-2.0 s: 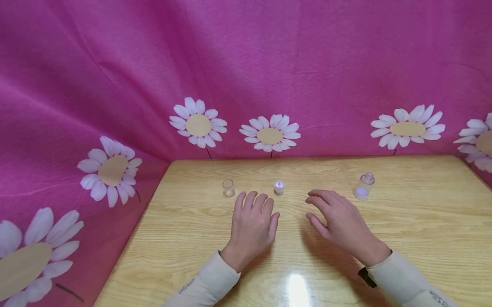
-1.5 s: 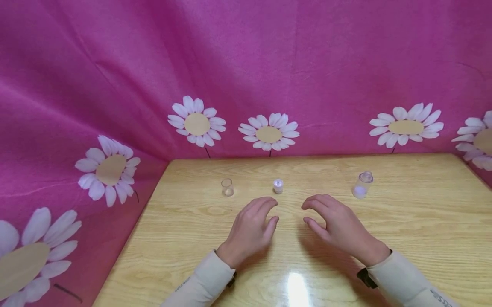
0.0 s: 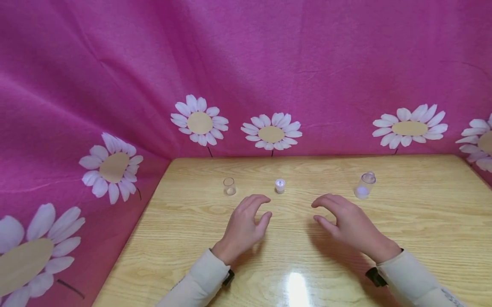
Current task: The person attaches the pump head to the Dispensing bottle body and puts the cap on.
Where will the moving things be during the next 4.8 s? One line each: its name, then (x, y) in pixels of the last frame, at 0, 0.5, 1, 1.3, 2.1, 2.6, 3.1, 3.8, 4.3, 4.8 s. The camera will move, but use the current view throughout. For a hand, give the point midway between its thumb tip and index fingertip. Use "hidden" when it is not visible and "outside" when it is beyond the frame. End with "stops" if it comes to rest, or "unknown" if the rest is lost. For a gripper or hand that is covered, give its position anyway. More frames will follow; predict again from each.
right hand: (314, 210) (328, 205) (344, 201) (351, 199) (361, 195) (366, 194) (371, 191) (365, 181) (360, 179) (360, 181)

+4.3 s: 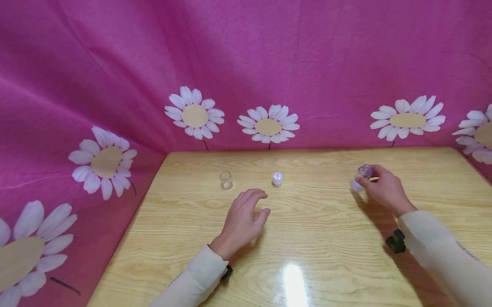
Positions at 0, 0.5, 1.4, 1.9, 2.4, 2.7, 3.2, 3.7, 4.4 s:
clear plastic bottle body: (361, 177) (361, 177) (359, 177) (355, 176) (348, 175) (342, 176) (332, 179) (327, 183) (324, 187)
left hand: (270, 200) (271, 201) (268, 202) (268, 203) (268, 203) (268, 202) (267, 202) (266, 197) (267, 191)
right hand: (357, 172) (357, 174) (356, 172) (350, 173) (341, 172) (338, 175) (326, 177) (321, 181) (318, 184)

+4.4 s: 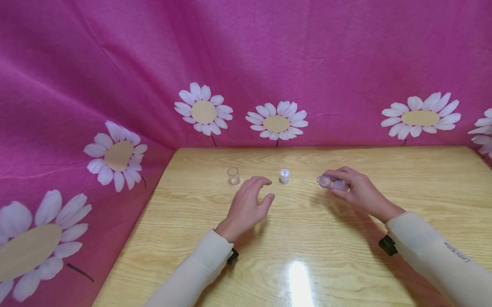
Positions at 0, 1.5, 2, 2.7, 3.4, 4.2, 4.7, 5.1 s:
clear plastic bottle body: (332, 183) (325, 188) (325, 189) (326, 190) (325, 190) (321, 187) (311, 182) (307, 180)
white pump head: (284, 176) (284, 176) (284, 176) (284, 175) (283, 175) (272, 174) (269, 179) (264, 178)
left hand: (274, 187) (283, 172) (286, 173) (288, 174) (286, 174) (276, 172) (274, 176) (269, 176)
right hand: (325, 182) (320, 187) (320, 188) (321, 189) (321, 189) (316, 186) (308, 181) (303, 180)

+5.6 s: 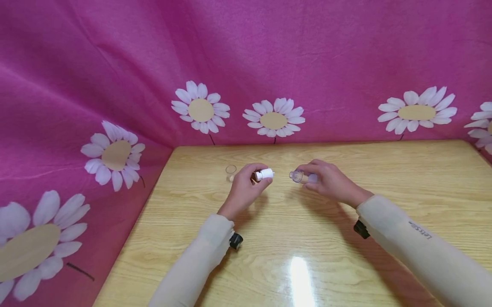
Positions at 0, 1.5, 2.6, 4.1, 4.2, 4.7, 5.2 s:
white pump head: (264, 175) (285, 177) stops
left hand: (272, 173) (292, 177) (288, 177) stops

